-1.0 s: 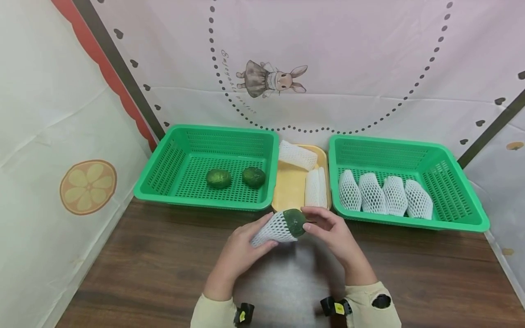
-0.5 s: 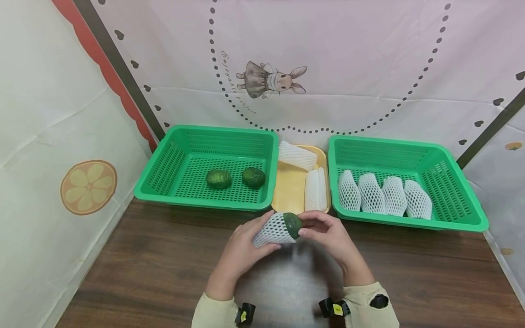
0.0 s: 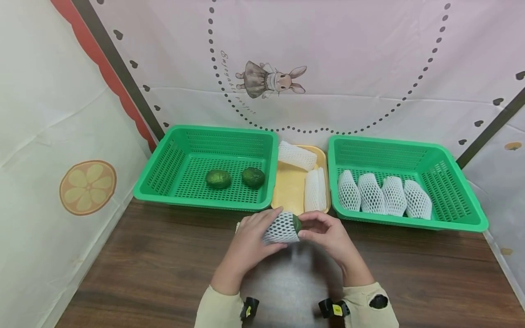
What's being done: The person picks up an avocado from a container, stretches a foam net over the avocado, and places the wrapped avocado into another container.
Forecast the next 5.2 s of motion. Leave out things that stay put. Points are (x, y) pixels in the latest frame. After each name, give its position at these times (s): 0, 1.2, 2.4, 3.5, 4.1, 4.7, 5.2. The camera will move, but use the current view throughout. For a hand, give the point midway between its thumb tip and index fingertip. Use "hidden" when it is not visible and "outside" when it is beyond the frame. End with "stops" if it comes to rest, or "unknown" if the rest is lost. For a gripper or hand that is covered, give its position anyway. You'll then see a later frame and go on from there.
dark green avocado: (292, 225) hidden (302, 236) (290, 221) (289, 222) (305, 211) (380, 181)
white foam net: (279, 229) (283, 232) (299, 231) (290, 215) (289, 217) (305, 207) (380, 178)
left hand: (274, 226) (286, 227) (297, 250) (283, 227) (282, 233) (285, 223) (243, 204)
right hand: (288, 225) (285, 229) (293, 215) (289, 215) (289, 219) (302, 206) (371, 180)

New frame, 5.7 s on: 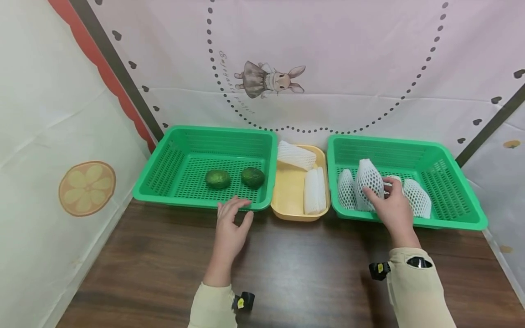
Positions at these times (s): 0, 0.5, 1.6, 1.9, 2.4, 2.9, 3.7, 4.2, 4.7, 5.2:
green avocado: (217, 179) (217, 179) (217, 179) (217, 179) (217, 179) (220, 180) (222, 176) (219, 167) (215, 158) (220, 157)
left hand: (242, 206) (242, 207) (242, 207) (235, 199) (203, 164) (211, 174) (213, 173) (211, 166) (208, 155) (214, 152)
right hand: (366, 181) (361, 184) (373, 181) (379, 195) (366, 204) (363, 209) (347, 212) stops

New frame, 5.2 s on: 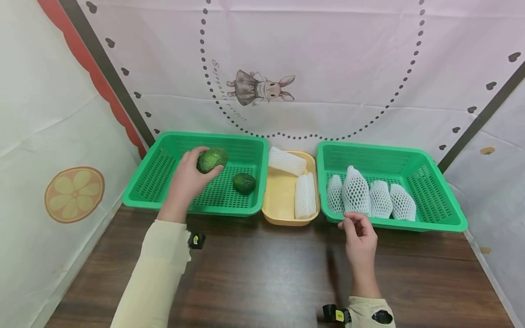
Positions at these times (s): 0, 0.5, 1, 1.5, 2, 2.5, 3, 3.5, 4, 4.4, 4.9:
green avocado: (212, 161) (223, 163) (234, 177) (243, 188) (243, 195) (249, 200) (265, 214) (274, 226) (277, 230) (280, 234) (281, 234)
left hand: (206, 157) (216, 161) (227, 174) (234, 187) (234, 194) (242, 200) (258, 212) (266, 226) (268, 229) (271, 233) (273, 231)

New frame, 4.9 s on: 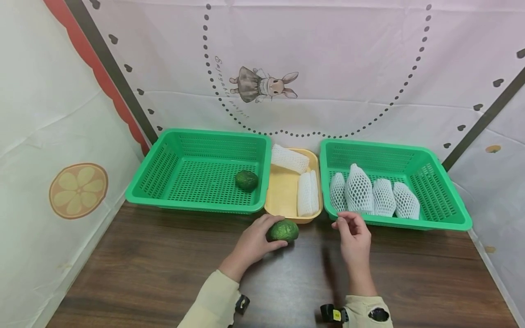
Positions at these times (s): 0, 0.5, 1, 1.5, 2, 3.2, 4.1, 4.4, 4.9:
green avocado: (283, 231) (283, 238) (284, 239) (284, 240) stops
white foam net: (307, 193) (307, 193) (307, 193) (307, 193) (307, 193) (305, 198) (303, 189) (295, 203) (294, 225)
left hand: (275, 229) (275, 236) (276, 237) (275, 235) (248, 200) (254, 202) (253, 201) (262, 207) (282, 226)
right hand: (328, 215) (325, 215) (325, 216) (324, 214) (293, 195) (291, 206) (305, 189) (295, 199) (285, 216)

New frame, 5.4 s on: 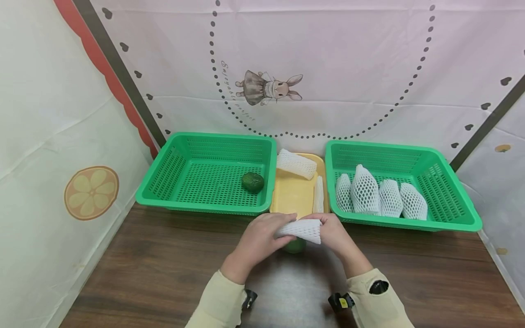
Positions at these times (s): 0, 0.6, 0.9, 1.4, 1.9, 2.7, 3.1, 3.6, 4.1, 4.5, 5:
green avocado: (293, 245) (293, 245) (293, 245) (292, 241) (291, 241) (315, 217) (314, 218) (314, 221) (309, 223) (306, 226) (304, 223)
white foam net: (299, 230) (295, 234) (278, 228) (272, 224) (272, 224) (279, 229) (281, 229) (285, 230) (286, 229) (285, 232) (285, 226)
left hand: (286, 228) (273, 230) (261, 226) (256, 225) (259, 222) (270, 230) (272, 230) (275, 232) (277, 231) (279, 229) (284, 224)
right hand: (289, 223) (294, 228) (290, 228) (281, 239) (280, 239) (310, 213) (310, 213) (310, 212) (304, 216) (299, 222) (297, 221)

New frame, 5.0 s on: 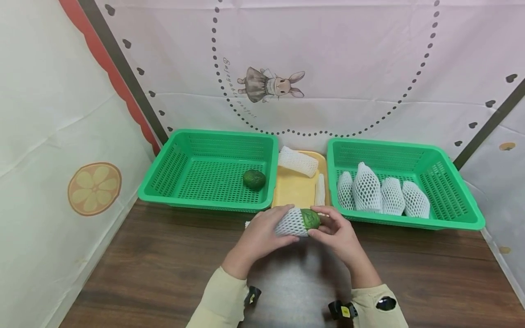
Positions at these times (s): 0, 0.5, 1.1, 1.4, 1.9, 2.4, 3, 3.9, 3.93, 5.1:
green avocado: (305, 220) (308, 222) (310, 224) (309, 225) (304, 230) (305, 234) (305, 235) (298, 225) (298, 225) (300, 234)
white foam net: (286, 223) (290, 225) (296, 225) (296, 226) (300, 230) (302, 234) (302, 235) (296, 225) (296, 225) (301, 234)
left hand: (285, 221) (292, 223) (286, 224) (283, 225) (289, 228) (296, 233) (294, 234) (278, 226) (278, 226) (286, 234)
right hand: (299, 219) (299, 220) (303, 222) (307, 221) (305, 228) (300, 233) (299, 232) (309, 225) (308, 225) (305, 230)

